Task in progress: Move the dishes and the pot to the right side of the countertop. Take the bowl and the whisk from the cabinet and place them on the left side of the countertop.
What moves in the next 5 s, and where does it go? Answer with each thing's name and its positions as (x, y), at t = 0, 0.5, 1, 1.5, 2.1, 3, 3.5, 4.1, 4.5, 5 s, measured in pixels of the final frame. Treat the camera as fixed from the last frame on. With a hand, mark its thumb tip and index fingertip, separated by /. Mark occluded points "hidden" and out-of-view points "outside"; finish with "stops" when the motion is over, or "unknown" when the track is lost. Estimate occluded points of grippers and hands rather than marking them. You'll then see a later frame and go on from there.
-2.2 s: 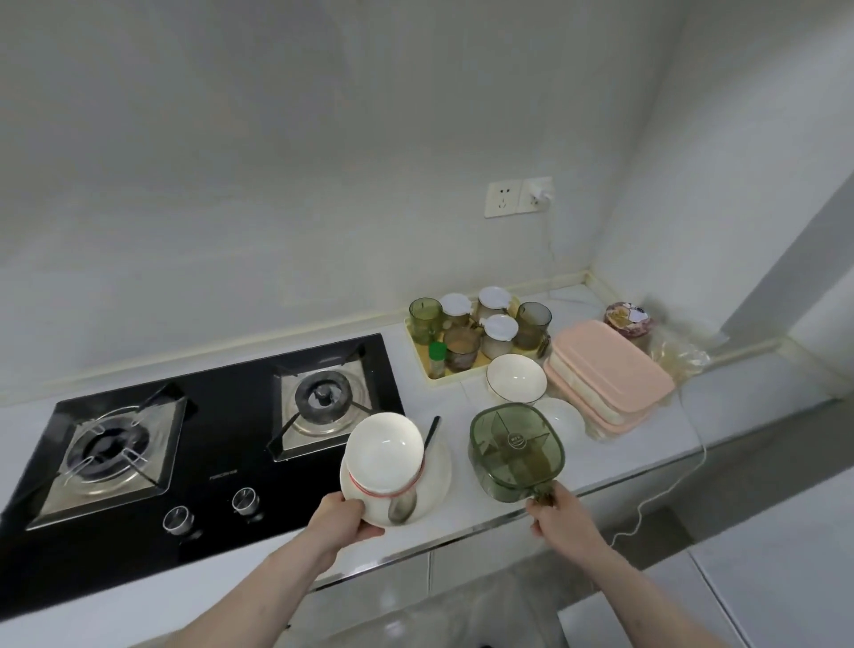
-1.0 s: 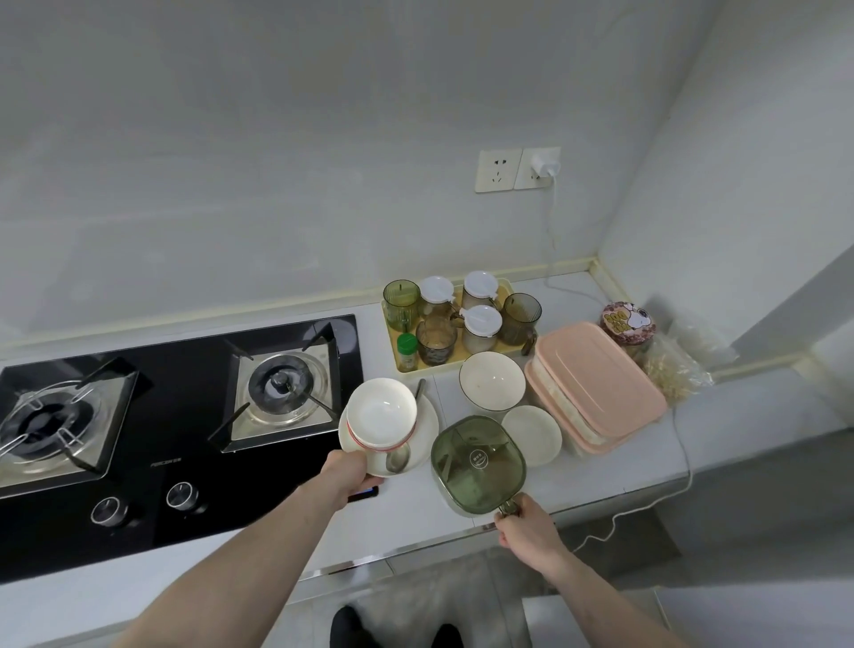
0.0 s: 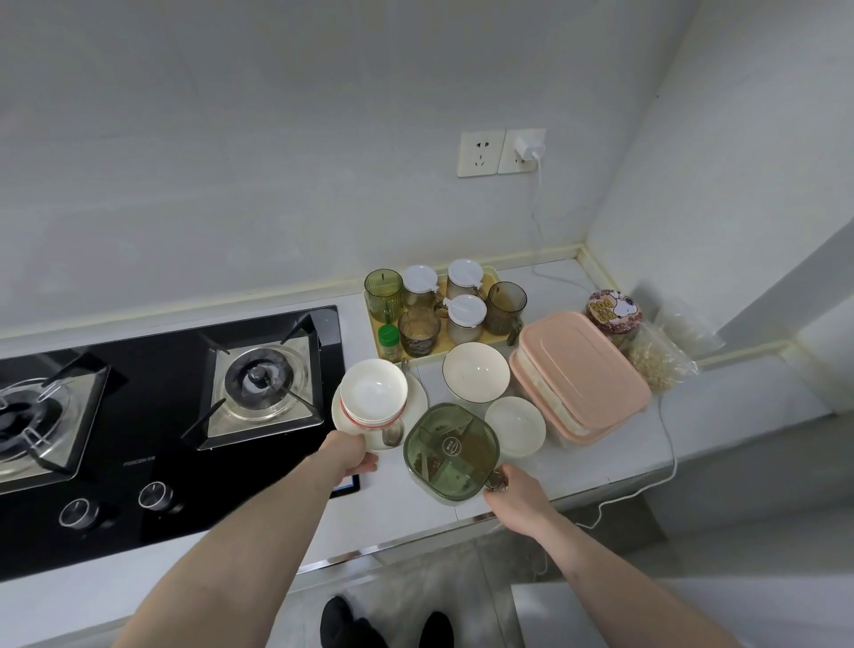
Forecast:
green lidded pot with handle: (451, 452) (450, 449) (449, 448) (464, 464) (464, 464) (464, 464) (464, 464) (464, 464) (464, 464) hidden
white refrigerator door: (774, 612) (774, 612) (774, 612) (774, 612) (774, 612) outside hidden hidden hidden hidden
left hand: (359, 440)/(363, 445) (365, 449)/(369, 443) (367, 459)/(372, 457) (414, 429)/(427, 410) (606, 416)/(645, 397) outside outside outside outside unknown
right hand: (490, 489)/(489, 485) (485, 486)/(488, 480) (484, 486)/(489, 478) (528, 485)/(537, 451) (723, 564)/(749, 527) unknown

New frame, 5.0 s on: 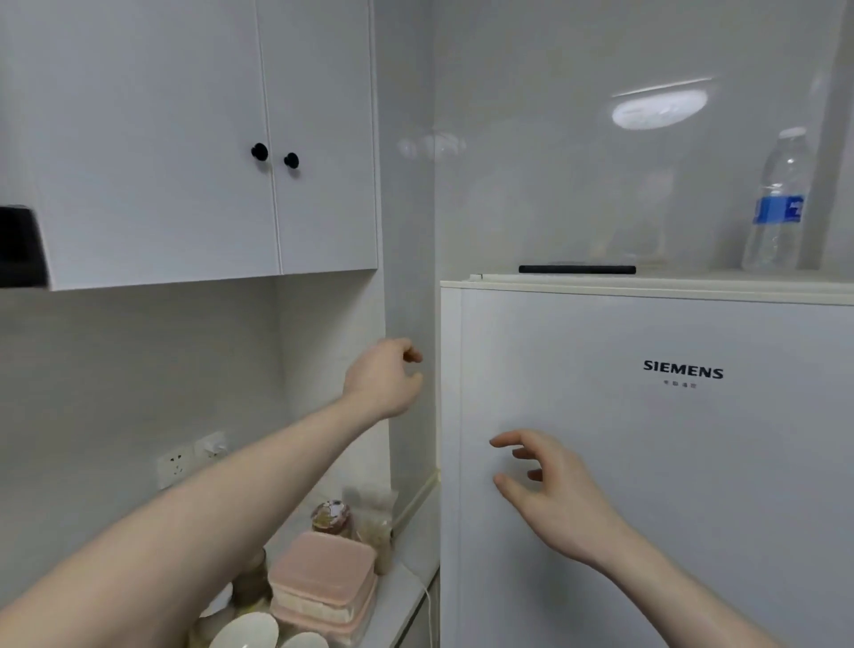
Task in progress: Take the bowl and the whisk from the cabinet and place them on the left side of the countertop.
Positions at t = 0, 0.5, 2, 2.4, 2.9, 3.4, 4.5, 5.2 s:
white cabinet door with black knob: (147, 147) (144, 49) (253, 24) (228, 8) outside outside (116, 67) (116, 67)
white bowl with dark rim: hidden hidden hidden hidden (175, 221) (175, 221) (175, 221) (147, 226)
left hand: (414, 371)/(419, 359) (263, 191)/(259, 155) (341, 143)/(317, 119) (303, 112)/(267, 75) (240, 67)/(178, 16) (275, 55)/outside (155, 227)/(113, 197) (130, 233)/(99, 219)
right hand: (498, 473)/(490, 443) (406, 325)/(399, 302) (335, 174)/(331, 167) (288, 223)/(285, 203) (249, 248)/(242, 240) (211, 254)/(209, 260) (268, 272)/(246, 262) (219, 232)/(207, 220)

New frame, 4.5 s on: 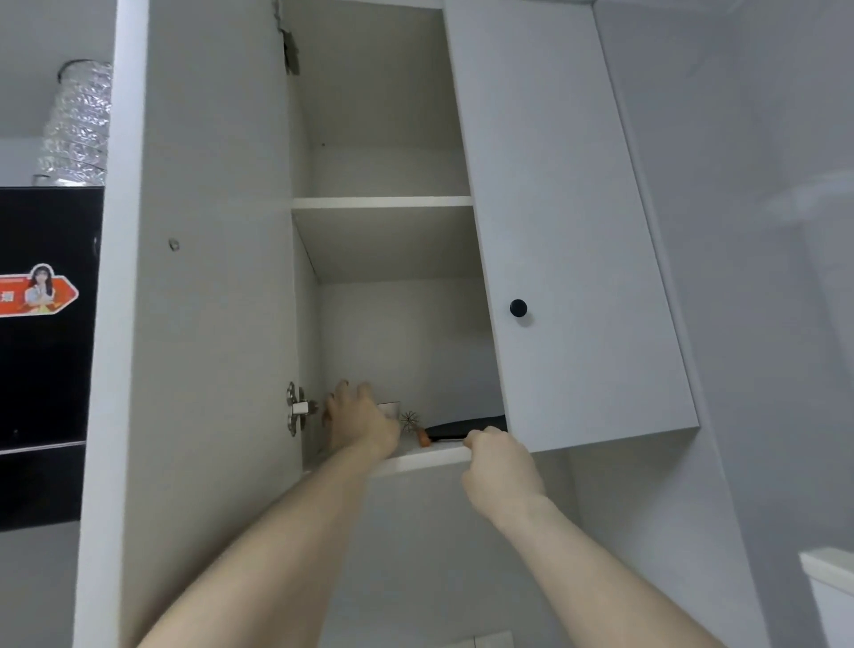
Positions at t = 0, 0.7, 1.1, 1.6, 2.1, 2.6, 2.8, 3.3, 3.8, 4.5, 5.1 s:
white bowl with dark rim: (384, 414) (372, 419) (373, 417) (368, 410) (360, 402) (363, 369) (382, 354) (423, 427) outside hidden hidden
wire whisk with orange handle: (418, 430) (418, 430) (409, 427) (405, 428) (411, 409) (456, 349) (477, 332) (547, 402) outside hidden hidden
left hand: (391, 413)/(367, 390) (381, 419)/(364, 408) (379, 417)/(362, 407) (375, 425)/(354, 407) (370, 425)/(359, 407) (374, 393)/(371, 395) (388, 395)/(387, 392) (414, 484)/(407, 472) outside unknown
right hand: (493, 461)/(473, 445) (445, 411)/(440, 398) (426, 427)/(431, 416) (415, 437)/(418, 434) (425, 417)/(419, 415) (461, 401)/(468, 375) (487, 399)/(481, 377) (549, 490)/(535, 471) outside unknown

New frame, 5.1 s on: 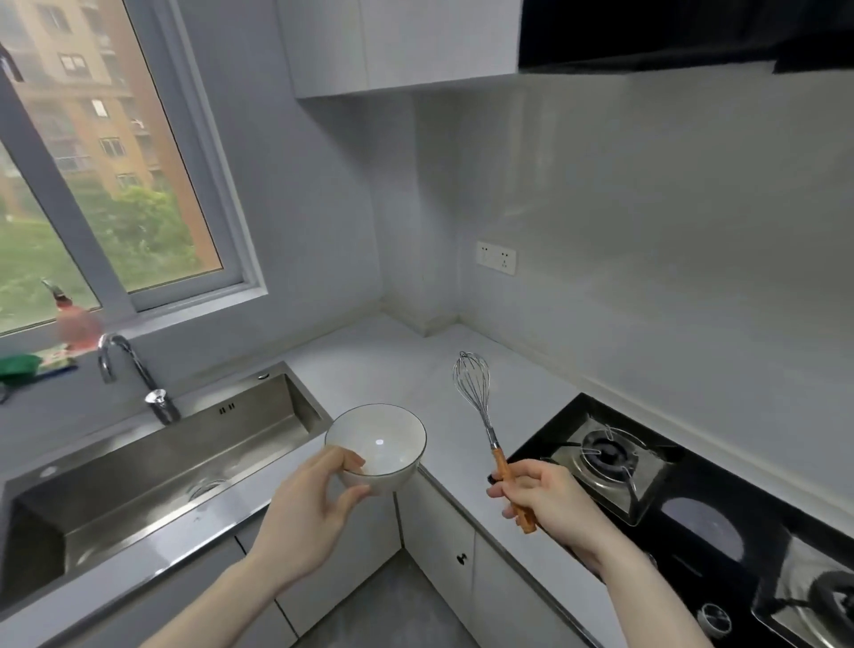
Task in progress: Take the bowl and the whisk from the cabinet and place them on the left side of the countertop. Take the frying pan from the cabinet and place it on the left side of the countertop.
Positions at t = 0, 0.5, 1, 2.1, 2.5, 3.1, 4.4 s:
white bowl with dark rim: (376, 446) (351, 370) (354, 333) (383, 324) (385, 322) (378, 311) hidden
wire whisk with orange handle: (491, 436) (441, 382) (415, 359) (418, 347) (415, 353) (404, 339) hidden
left hand: (365, 490)/(359, 479) (350, 403)/(345, 395) (356, 363)/(350, 359) (384, 348)/(386, 348) (380, 347)/(387, 345) (357, 346)/(362, 343) outside/(700, 630)
right hand: (504, 484)/(496, 478) (448, 407)/(443, 408) (417, 386)/(416, 385) (413, 365)/(409, 367) (406, 373)/(410, 373) (403, 359)/(408, 354) outside

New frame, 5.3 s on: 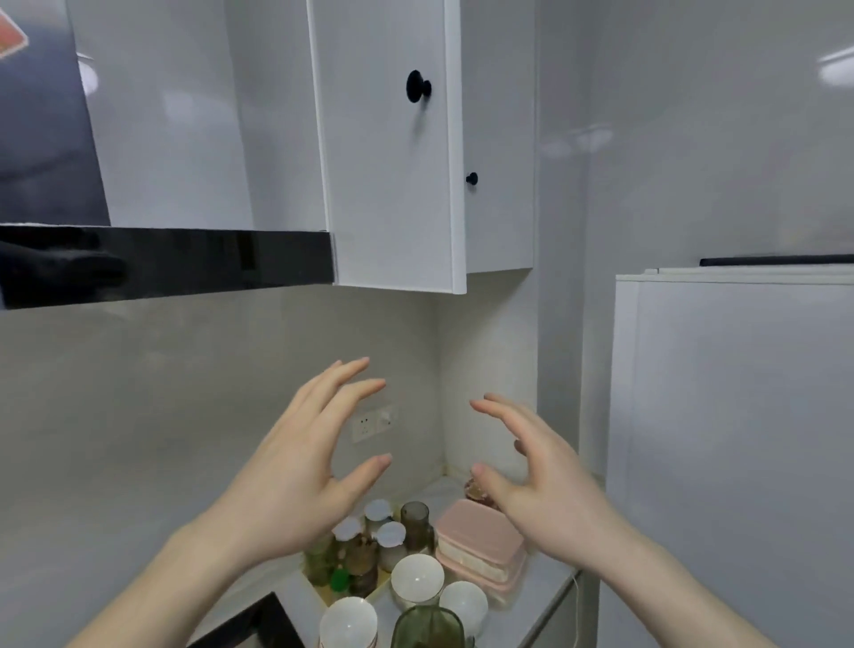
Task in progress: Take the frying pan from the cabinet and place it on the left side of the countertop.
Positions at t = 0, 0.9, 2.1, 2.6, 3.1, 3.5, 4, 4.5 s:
flat black frying pan: hidden (447, 255) (434, 256) (432, 257) (433, 258) (436, 252) (431, 249) (427, 243)
left hand: (394, 456)/(389, 378) (483, 228)/(488, 160) (427, 257)/(402, 262) (410, 261)/(408, 266) (423, 256)/(398, 261) (419, 252)/(411, 248) (408, 248)/(409, 246) (379, 236)/(383, 238)
right hand: (473, 460)/(471, 397) (439, 282)/(430, 248) (459, 242)/(469, 214) (460, 242)/(470, 214) (459, 243)/(470, 213) (460, 242)/(471, 213) stops

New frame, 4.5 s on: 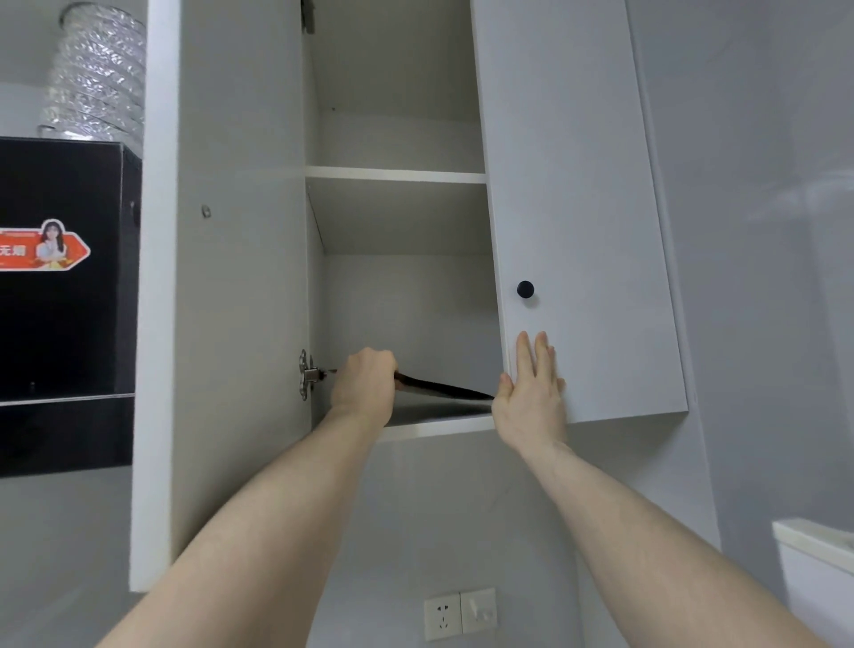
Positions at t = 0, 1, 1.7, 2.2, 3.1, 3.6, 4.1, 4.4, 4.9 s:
flat black frying pan: (443, 389) (454, 384) outside hidden hidden hidden hidden hidden outside
left hand: (369, 384)/(382, 384) (356, 343)/(375, 354) outside unknown
right hand: (511, 376)/(527, 337) (553, 390)/(554, 390) outside unknown

